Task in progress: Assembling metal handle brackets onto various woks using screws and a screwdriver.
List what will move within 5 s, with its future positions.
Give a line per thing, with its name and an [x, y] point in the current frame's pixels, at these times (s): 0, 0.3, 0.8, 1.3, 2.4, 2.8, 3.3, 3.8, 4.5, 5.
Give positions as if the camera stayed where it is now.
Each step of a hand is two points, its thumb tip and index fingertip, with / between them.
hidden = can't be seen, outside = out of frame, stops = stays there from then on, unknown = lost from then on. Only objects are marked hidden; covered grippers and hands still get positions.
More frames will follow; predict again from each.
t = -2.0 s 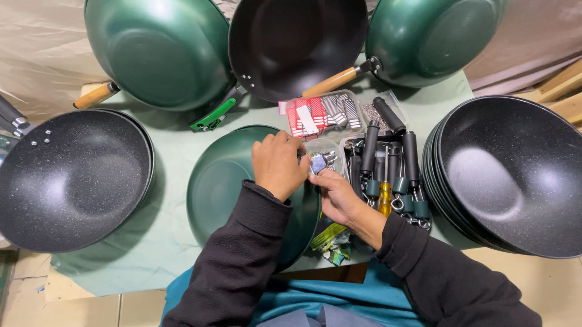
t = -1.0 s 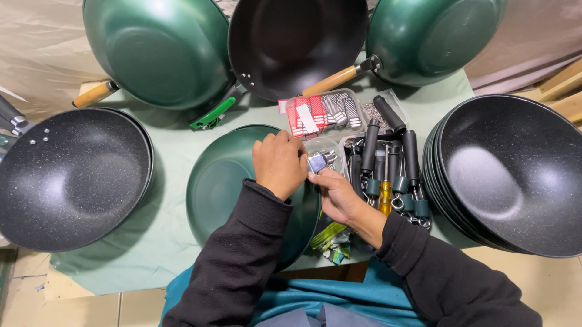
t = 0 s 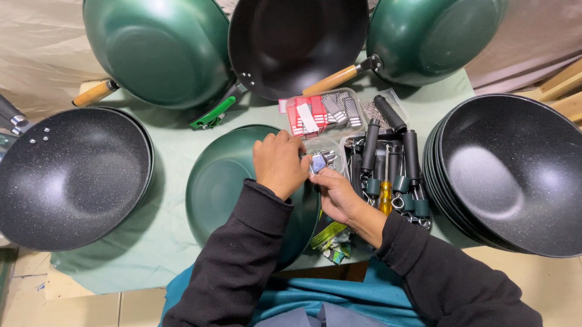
green wok with black speckled interior: [251, 196] [251, 196] [251, 196] [251, 196] [252, 196] [252, 196] [252, 196] [244, 197] [199, 227] [196, 217]
metal handle bracket: [320, 161] [320, 161] [320, 161] [319, 161] [319, 161] [318, 161] [320, 161] [309, 159] [230, 180] [119, 237]
left hand: [306, 157]/[300, 154] [304, 158]/[300, 155] [304, 158]/[300, 156] [303, 158]/[299, 157] [305, 159]/[301, 157] [299, 151]/[301, 151] [304, 156]/[300, 154] [289, 151]/[287, 151] [201, 184]/[199, 186] [134, 228]/[124, 218]
right hand: [313, 178]/[312, 177] [313, 179]/[312, 178] [312, 179]/[312, 178] [313, 179]/[313, 178] [314, 179]/[313, 178] [314, 178]/[312, 177] [312, 178]/[311, 178] [299, 174]/[300, 175] [220, 203]/[219, 180] [136, 255]/[133, 238]

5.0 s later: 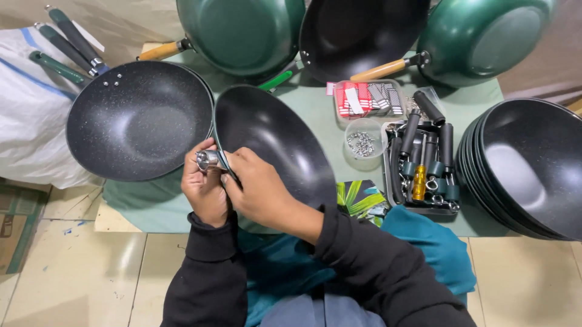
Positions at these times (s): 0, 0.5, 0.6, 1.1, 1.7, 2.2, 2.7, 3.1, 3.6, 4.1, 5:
green wok with black speckled interior: [275, 154] [286, 155] [284, 155] [285, 156] [280, 164] [280, 165] [281, 163] [282, 164] [282, 162] [279, 166] [285, 162]
metal handle bracket: [210, 160] [209, 153] [204, 155] [202, 166] [201, 166] [202, 164] [201, 164] [201, 163] [202, 161] [197, 165] [203, 166]
left hand: [220, 157]/[213, 146] [222, 163]/[220, 159] [219, 165]/[217, 160] [212, 176]/[213, 175] [212, 171]/[214, 170] [222, 158]/[221, 164] [215, 154]/[219, 160] [215, 153]/[221, 160] [216, 153]/[221, 159] [210, 156]/[217, 160] [213, 167]/[215, 167]
right hand: [226, 175]/[221, 163] [225, 168]/[229, 153] [222, 168]/[227, 152] [215, 182]/[228, 159] [329, 106]/[321, 102] [363, 134]/[356, 134] [359, 134]/[358, 137] [356, 136]/[355, 139] [358, 140]/[357, 140] [351, 145]/[347, 141] [360, 133]/[358, 135]

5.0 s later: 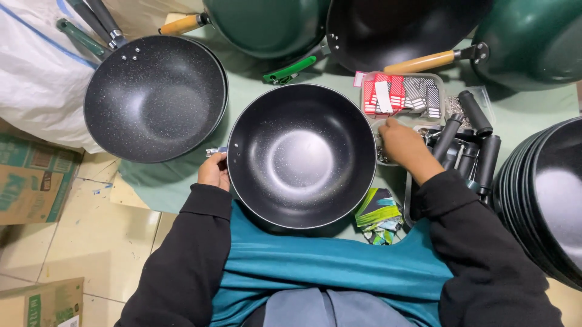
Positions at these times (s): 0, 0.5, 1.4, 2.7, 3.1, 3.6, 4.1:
right hand: [388, 136]/[386, 138] [285, 155]/[284, 155] [229, 158]/[227, 155] [243, 151]/[243, 148] [242, 152]/[244, 150] [250, 158]/[246, 151] [231, 191]/[243, 152]

